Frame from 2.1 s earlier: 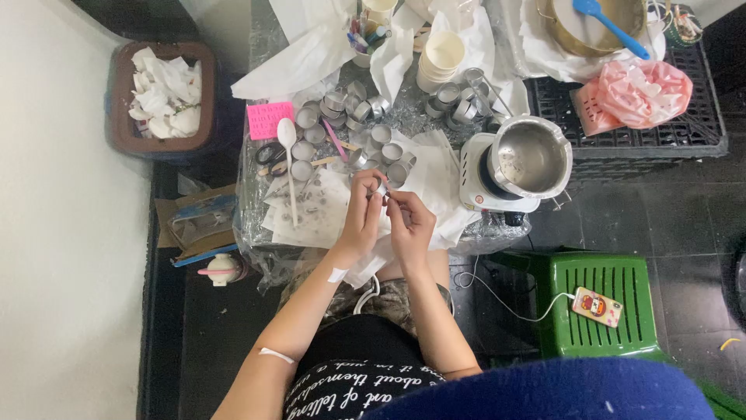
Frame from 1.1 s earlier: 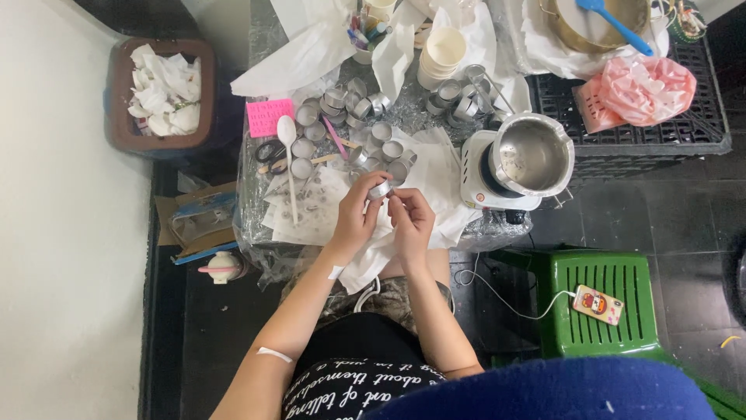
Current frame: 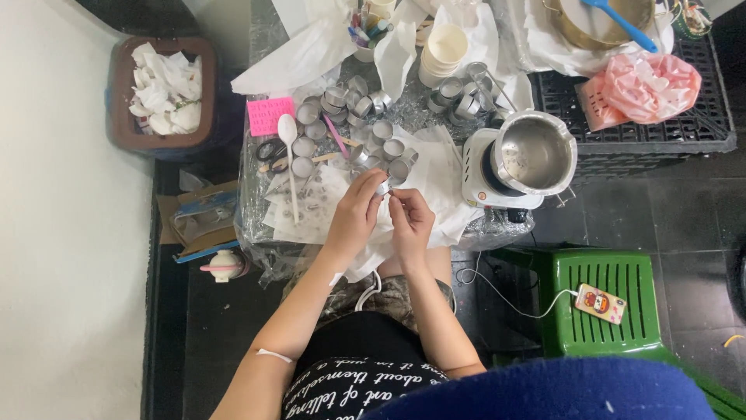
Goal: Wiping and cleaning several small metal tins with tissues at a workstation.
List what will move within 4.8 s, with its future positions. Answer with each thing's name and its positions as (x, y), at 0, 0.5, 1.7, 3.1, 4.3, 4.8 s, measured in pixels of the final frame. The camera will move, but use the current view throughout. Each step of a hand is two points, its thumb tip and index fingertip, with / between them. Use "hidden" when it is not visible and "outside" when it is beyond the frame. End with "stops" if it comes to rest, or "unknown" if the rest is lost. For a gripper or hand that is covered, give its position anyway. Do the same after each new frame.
small round metal tin: (382, 187) (382, 186) (378, 182) (373, 184) (354, 165) (354, 166)
white tissue: (371, 255) (371, 255) (536, 247) (443, 236) (379, 209) (379, 214)
thin metal pick with pink tip: (389, 195) hidden (557, 167) hidden (399, 188) (403, 191)
left hand: (377, 195)/(382, 175) (373, 196)/(378, 173) (384, 188)/(381, 171) (358, 181)/(382, 170) (350, 170)/(352, 159) (357, 175)/(348, 158)
right hand: (393, 200)/(392, 196) (388, 197)/(388, 195) (549, 169)/(563, 178) (492, 181)/(494, 170) (400, 199)/(413, 181) (381, 225)/(395, 205)

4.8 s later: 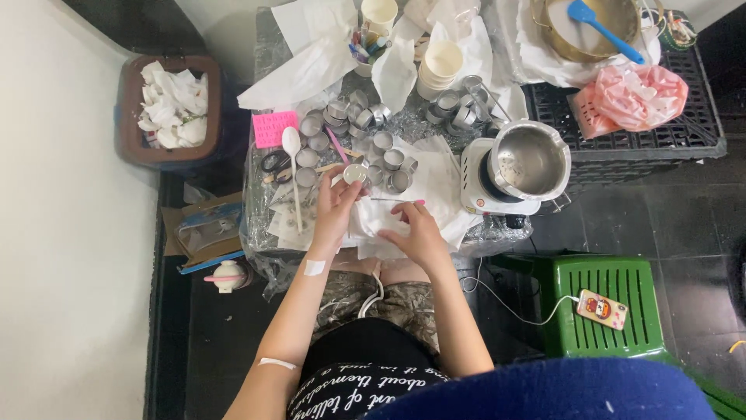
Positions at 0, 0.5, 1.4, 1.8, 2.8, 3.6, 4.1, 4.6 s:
small round metal tin: (354, 175) (383, 197) (385, 198) (385, 199) hidden hidden hidden hidden
small round metal tin: hidden hidden hidden hidden hidden (349, 130) (369, 158) (378, 167)
white tissue: (379, 222) (401, 198) (382, 240) (396, 215) (408, 193) (412, 146) stops
left hand: (357, 184)/(348, 168) (397, 208)/(388, 195) (387, 214)/(394, 223) (387, 210)/(392, 189) (383, 190)/(390, 156) (340, 144)/(341, 139) (363, 171)/(361, 169) (372, 183)/(374, 176)
right hand: (381, 233)/(395, 213) (406, 187)/(415, 167) (389, 228)/(381, 208) (399, 206)/(410, 183) (429, 208)/(436, 189) (418, 168)/(450, 142) (394, 204)/(392, 189) (400, 194)/(405, 191)

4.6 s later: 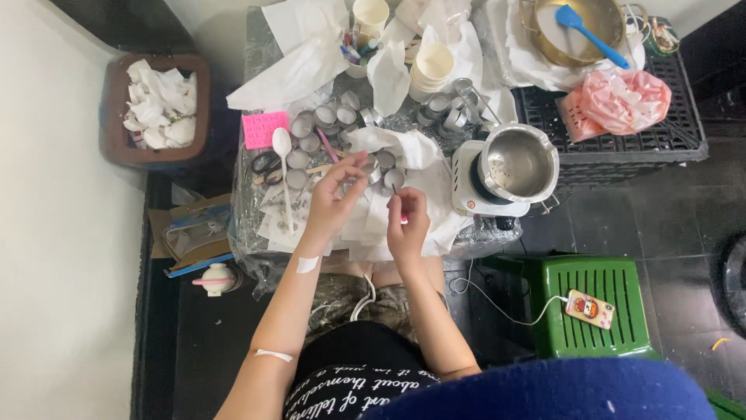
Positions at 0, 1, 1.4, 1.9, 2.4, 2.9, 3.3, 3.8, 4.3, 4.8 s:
small round metal tin: (371, 170) (372, 184) (376, 186) (379, 184) (383, 184) (384, 187) (355, 184) (355, 195) (365, 201) (368, 206)
thin metal pick with pink tip: (400, 205) (385, 196) (387, 197) (391, 196) (393, 196) (396, 201) hidden hidden hidden hidden
left hand: (366, 187)/(367, 180) (382, 201)/(384, 192) (384, 203)/(385, 194) (387, 204)/(390, 195) (389, 204)/(391, 194) (382, 205)/(386, 194) (345, 191)/(349, 190) (339, 194)/(353, 193) (347, 197)/(363, 198) (377, 216)/(366, 194)
right hand: (394, 198)/(398, 194) (388, 207)/(388, 198) (391, 209)/(391, 201) (394, 210)/(394, 203) (395, 209)/(394, 204) (401, 211)/(400, 205) (540, 186)/(544, 191) (540, 192)/(546, 189) (416, 230)/(416, 220) (402, 207)/(402, 190)

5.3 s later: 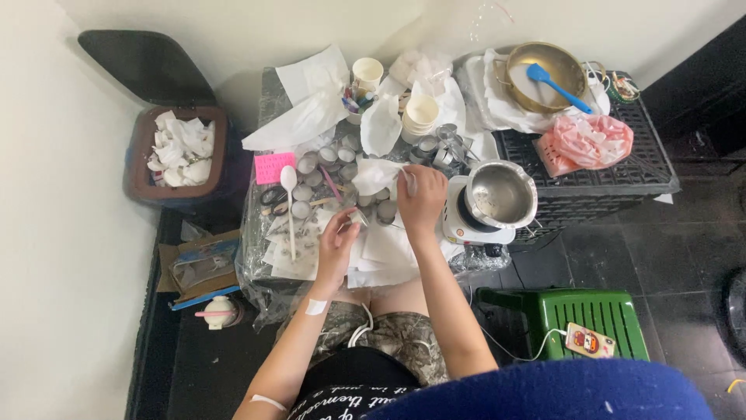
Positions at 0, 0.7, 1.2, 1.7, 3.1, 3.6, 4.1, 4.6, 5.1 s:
small round metal tin: (357, 218) hidden hidden hidden (345, 202) stops
small round metal tin: hidden hidden hidden hidden (306, 210) (316, 204) (339, 225) (346, 230) (354, 234)
white tissue: (379, 175) (360, 270) (364, 267) (356, 260) (374, 254) (375, 252) (373, 232) (363, 258) (369, 245)
left hand: (358, 228)/(355, 212) (368, 246)/(372, 246) (350, 230)/(363, 232) (359, 240)/(365, 245) (316, 218)/(306, 210) (310, 212)/(310, 203) (347, 227)/(348, 214) (359, 243)/(365, 234) (365, 236)/(364, 229)
right hand: (395, 176)/(399, 172) (365, 258)/(369, 235) (364, 250)/(363, 225) (365, 257)/(360, 233) (404, 234)/(401, 229) (408, 231)/(404, 225) (403, 223)/(401, 210) (368, 246)/(368, 239) (371, 239)/(372, 220)

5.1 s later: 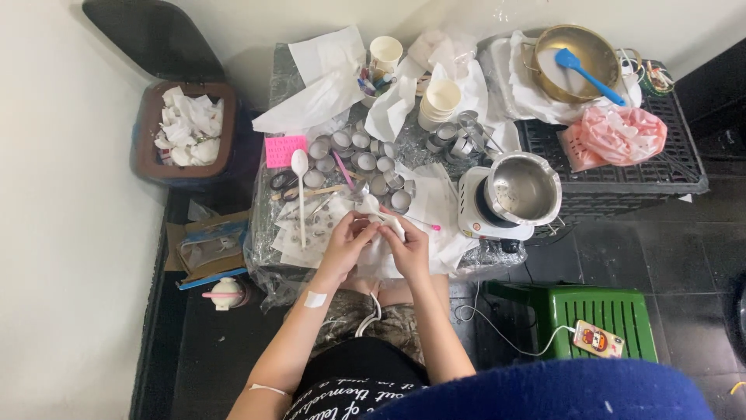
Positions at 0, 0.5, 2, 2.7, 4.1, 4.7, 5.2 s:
white tissue: (378, 233) (383, 229) (388, 248) (394, 230) (378, 233) (393, 228) (402, 227)
left hand: (374, 225)/(373, 218) (381, 227)/(376, 215) (362, 170)/(359, 164) (373, 214)/(361, 192) (366, 222)/(375, 217) (385, 225)/(375, 206) (385, 224)/(375, 218)
right hand: (381, 228)/(382, 209) (385, 230)/(389, 213) (400, 225)/(405, 225) (421, 224)/(418, 194) (388, 246)/(387, 218) (394, 227)/(401, 225) (407, 221)/(411, 212)

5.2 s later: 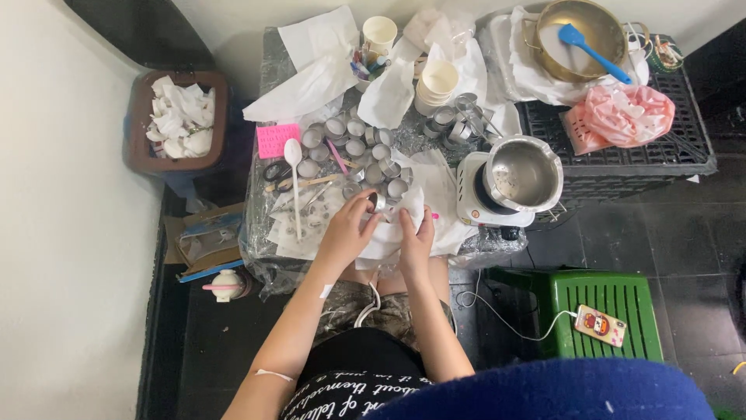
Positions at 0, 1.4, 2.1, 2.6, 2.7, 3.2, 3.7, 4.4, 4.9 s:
small round metal tin: hidden (365, 182) (376, 198) (383, 209) (382, 207) hidden hidden hidden hidden
white tissue: (399, 219) (391, 215) (376, 215) (393, 213) (390, 214) (383, 215) (398, 214) (389, 213) (390, 219)
left hand: (380, 216)/(370, 211) (349, 185)/(360, 173) (378, 217)/(385, 208) (388, 214)/(387, 212) (388, 220)/(383, 210) (377, 214)/(383, 209) (388, 215)/(396, 217) (385, 225)/(380, 201) (384, 231)/(383, 210)
right hand: (403, 212)/(408, 203) (421, 207)/(408, 189) (386, 218)/(381, 200) (410, 215)/(393, 210) (403, 212)/(393, 205) (388, 220)/(392, 196) (398, 216)/(394, 209) (388, 220)/(390, 209) (395, 224)/(393, 215)

